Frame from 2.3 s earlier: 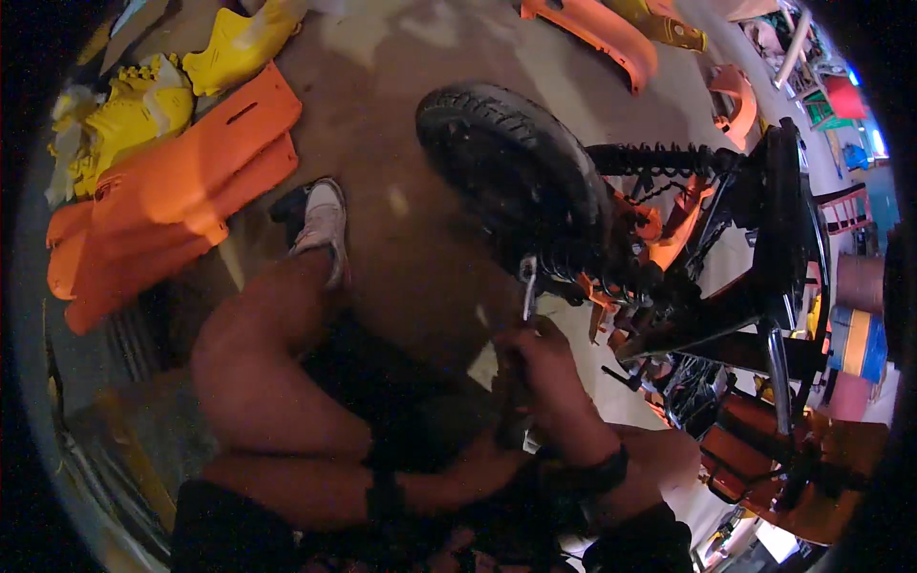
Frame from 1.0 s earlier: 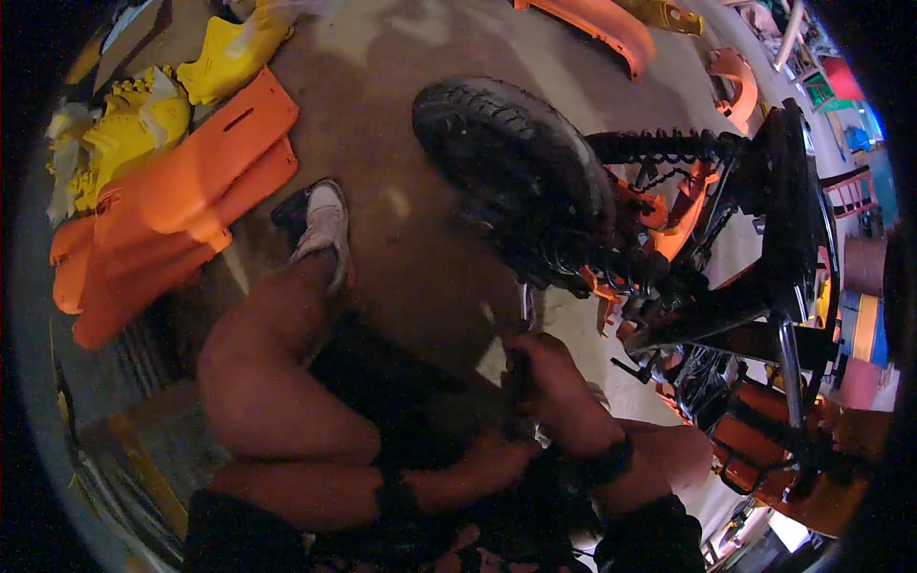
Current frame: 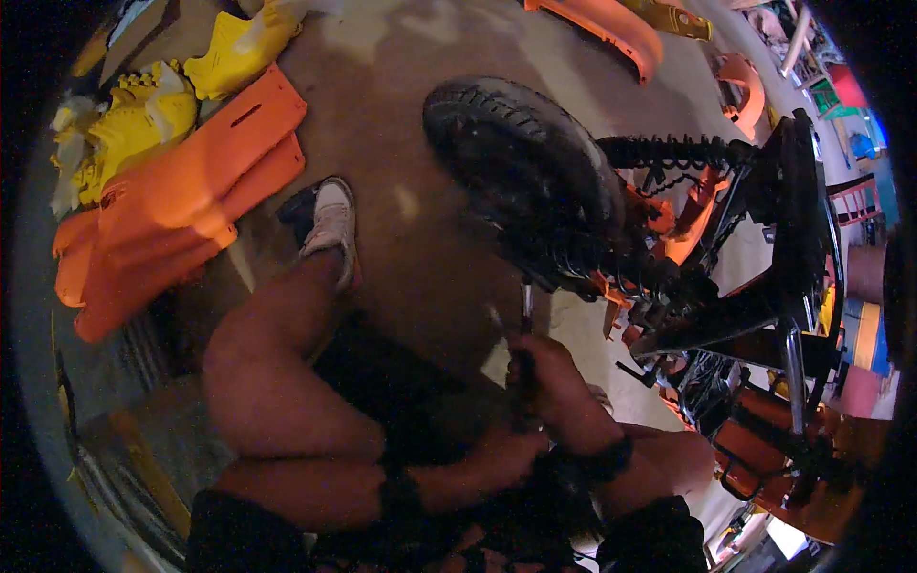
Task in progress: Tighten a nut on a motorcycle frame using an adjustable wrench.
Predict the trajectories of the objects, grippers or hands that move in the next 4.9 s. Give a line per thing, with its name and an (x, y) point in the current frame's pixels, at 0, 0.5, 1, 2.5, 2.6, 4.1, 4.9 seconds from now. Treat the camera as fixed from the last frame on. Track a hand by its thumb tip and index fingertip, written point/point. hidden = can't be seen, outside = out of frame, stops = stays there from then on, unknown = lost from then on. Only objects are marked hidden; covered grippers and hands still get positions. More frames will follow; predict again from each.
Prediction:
adjustable wrench with dark handle: (524, 350) (537, 326) (530, 328) (541, 320) (541, 320) (544, 317) (513, 319)
left hand: (543, 441)/(535, 451) (546, 433)/(539, 424) (546, 433)/(541, 409) (548, 432)/(530, 388) (549, 431)/(531, 388) (551, 412)/(545, 384) (548, 410)/(538, 384)
right hand: (514, 339)/(514, 341) (528, 321)/(529, 316) (520, 322)/(521, 315) (530, 324)/(528, 310) (530, 322)/(528, 310) (531, 339)/(542, 309) (510, 312)/(510, 308)

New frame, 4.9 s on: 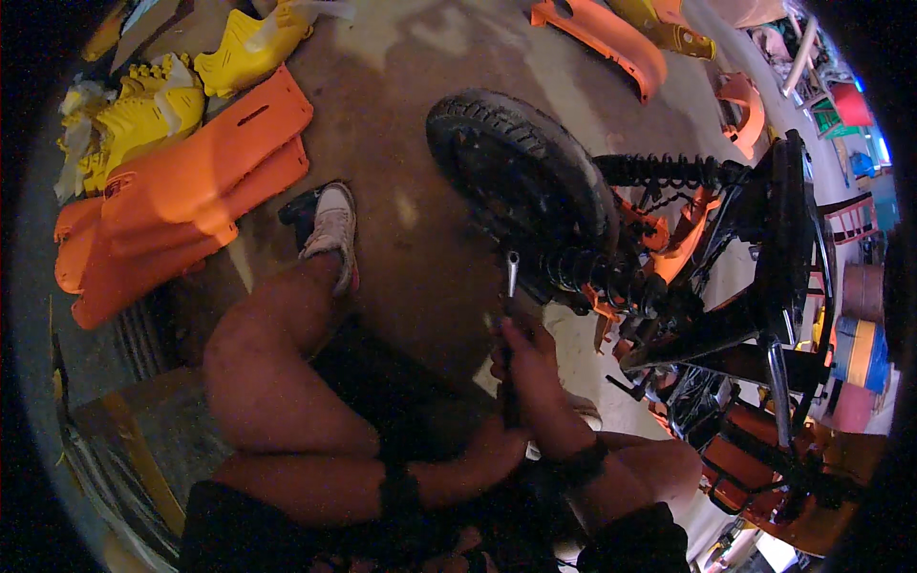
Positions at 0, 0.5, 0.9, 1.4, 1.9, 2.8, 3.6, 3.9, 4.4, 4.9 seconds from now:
adjustable wrench with dark handle: (509, 329) (532, 316) (567, 309) (563, 312) (505, 328) (523, 328) (513, 325) (514, 323) (566, 312) (669, 409)
left hand: (539, 420)/(530, 394) (548, 426)/(539, 395) (548, 430)/(540, 394) (540, 427)/(525, 385) (534, 428)/(524, 417) (540, 427)/(520, 396) (529, 425)/(500, 402) (533, 417)/(509, 405) (554, 401)/(542, 392) (578, 460)/(580, 446)
right hand: (506, 322)/(506, 318) (520, 331)/(532, 309) (552, 317)/(559, 300) (550, 314)/(544, 311) (501, 320)/(500, 322) (514, 322)/(515, 327) (503, 317)/(503, 325) (503, 320)/(503, 326) (555, 330)/(548, 323) (564, 491)/(600, 440)

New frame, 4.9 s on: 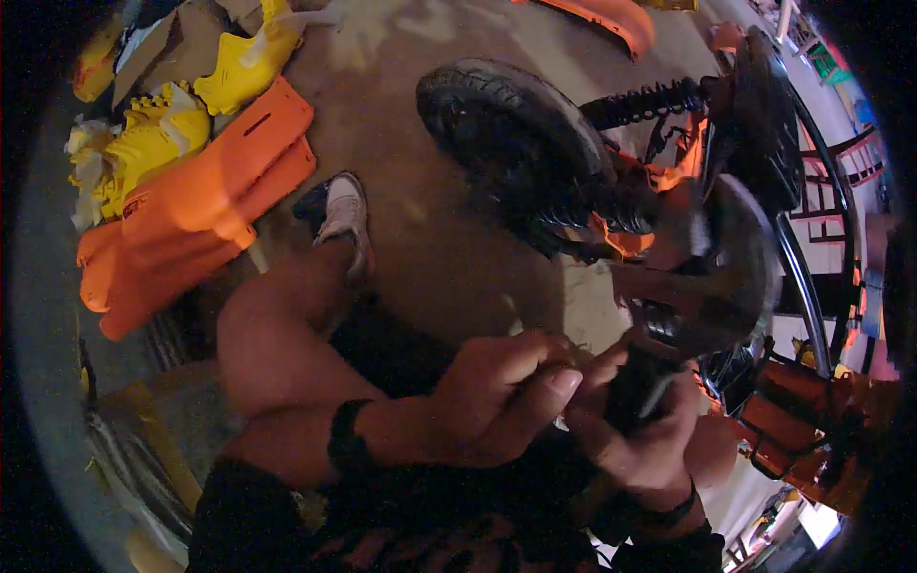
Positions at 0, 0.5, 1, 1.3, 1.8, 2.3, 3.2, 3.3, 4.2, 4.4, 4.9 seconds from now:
adjustable wrench with dark handle: (676, 322) (730, 386) (734, 383) (735, 387) (712, 373) (712, 383) (721, 389) (720, 394) (710, 379) (710, 385) (710, 369)
left hand: (574, 383)/(579, 372) (611, 394)/(612, 388) (619, 399)/(607, 395) (617, 397)/(603, 391) (609, 390)/(593, 390) (606, 396)/(592, 394) (608, 406)/(588, 405) (605, 399)/(584, 403) (608, 395)/(588, 395) (602, 395)/(588, 398) (612, 423)/(591, 425)
right hand: (570, 429)/(602, 365) (598, 433)/(664, 379) (598, 442)/(681, 370) (601, 440)/(682, 381) (603, 413)/(647, 382) (600, 425)/(648, 391) (593, 436)/(655, 392) (592, 436)/(652, 390) (600, 428)/(663, 373) (604, 428)/(669, 376) (605, 431)/(659, 386)

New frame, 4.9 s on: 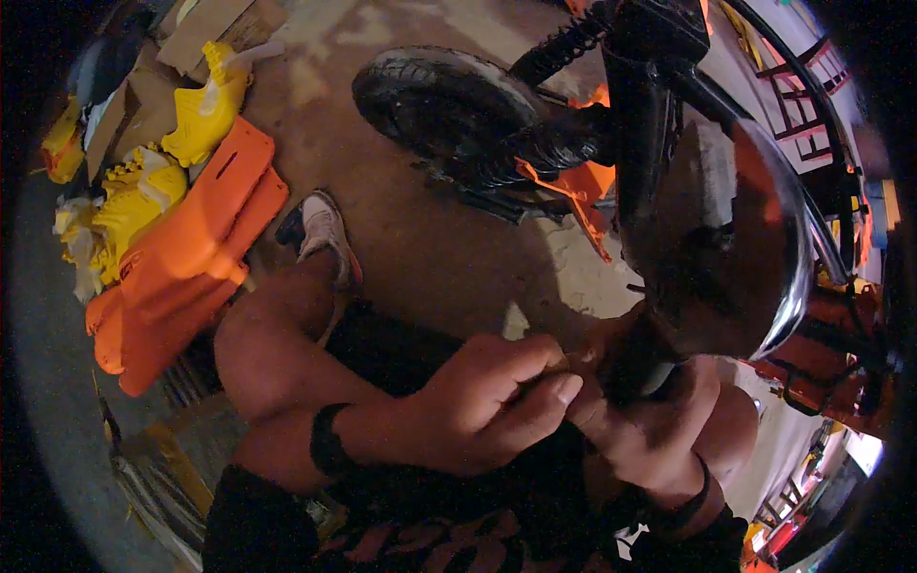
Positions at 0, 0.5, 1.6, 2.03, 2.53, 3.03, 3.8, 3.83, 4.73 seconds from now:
adjustable wrench with dark handle: (685, 298) (717, 314) (703, 292) (709, 305) (704, 310) (677, 282) (512, 204) (518, 202) (605, 235)
left hand: (571, 379)/(553, 386) (550, 356)/(550, 377) (546, 356)/(548, 375) (547, 353)/(541, 365) (551, 347)/(527, 362) (534, 346)/(516, 357) (501, 306)/(493, 317) (502, 309)/(495, 319) (459, 323)/(463, 350)
right hand: (575, 391)/(623, 328) (552, 422)/(629, 338) (541, 413)/(627, 299) (545, 414)/(617, 326) (552, 402)/(619, 312) (558, 370)/(604, 310) (516, 330)/(551, 284) (517, 328)/(555, 285) (472, 380)/(519, 292)

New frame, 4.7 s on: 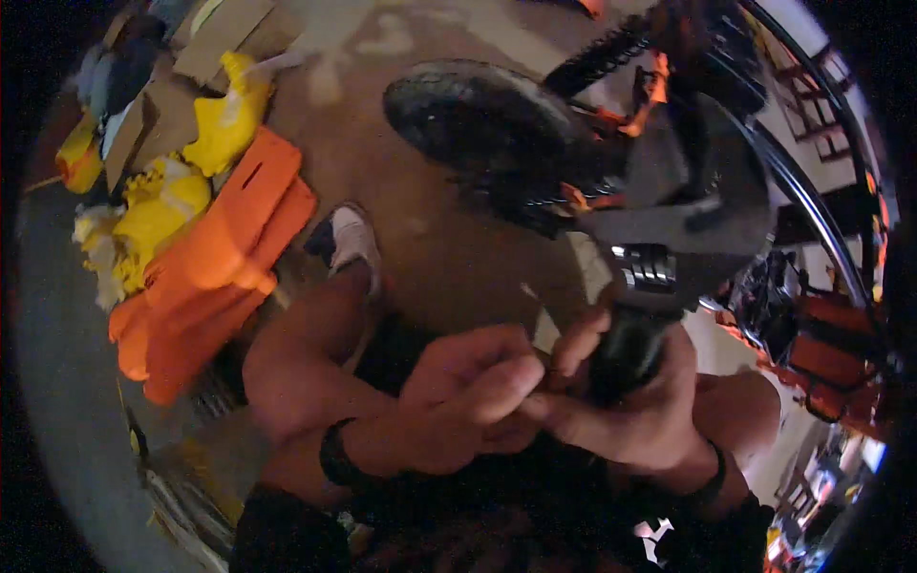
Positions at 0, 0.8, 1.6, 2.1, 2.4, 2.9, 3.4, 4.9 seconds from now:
adjustable wrench with dark handle: (656, 269) (653, 280) (693, 301) (681, 294) (682, 287) (706, 279) (713, 313) (715, 324)
left hand: (519, 357)/(521, 382) (516, 348)/(524, 376) (527, 366)/(521, 376) (530, 364)/(520, 374) (533, 359)/(523, 376) (525, 380)/(533, 404) (519, 370)/(530, 390) (526, 355)/(534, 374)
right hand: (530, 410)/(576, 325) (525, 428)/(574, 326) (533, 408)/(590, 326) (544, 396)/(591, 317) (542, 399)/(586, 321) (552, 398)/(615, 313) (528, 420)/(588, 344) (530, 426)/(605, 337)

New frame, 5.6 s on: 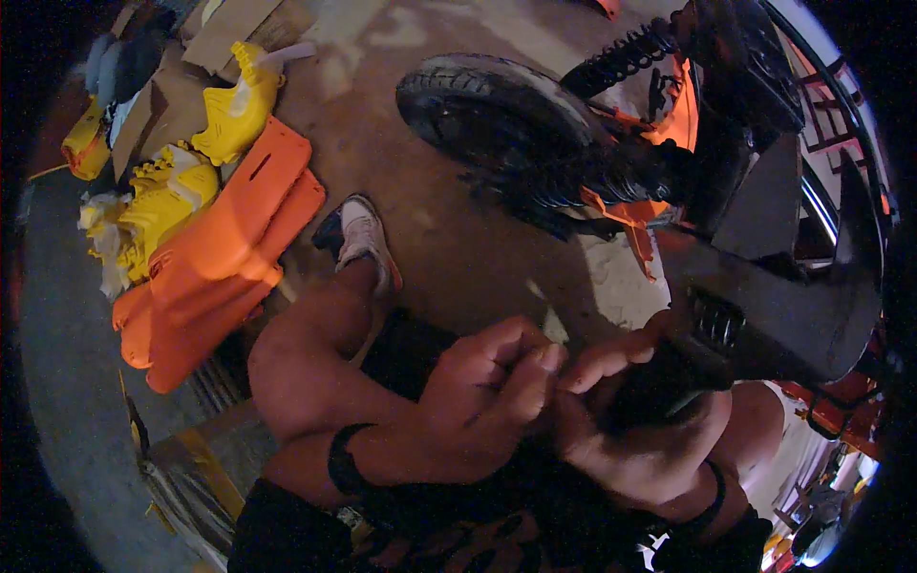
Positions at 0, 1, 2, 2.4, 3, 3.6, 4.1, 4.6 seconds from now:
adjustable wrench with dark handle: (722, 327) (739, 314) (701, 298) (713, 332) (703, 320) (716, 319) (684, 297) (681, 297)
left hand: (548, 359)/(553, 373) (547, 369)/(556, 394) (539, 370)/(553, 391) (544, 374)/(547, 383) (562, 366)/(544, 380) (557, 366)/(558, 387) stops
right hand: (556, 422)/(623, 343) (557, 411)/(645, 342) (550, 420)/(628, 319) (539, 427)/(613, 348) (566, 404)/(643, 325) (578, 417)/(632, 339) (573, 409)/(614, 327) (553, 411)/(614, 320)

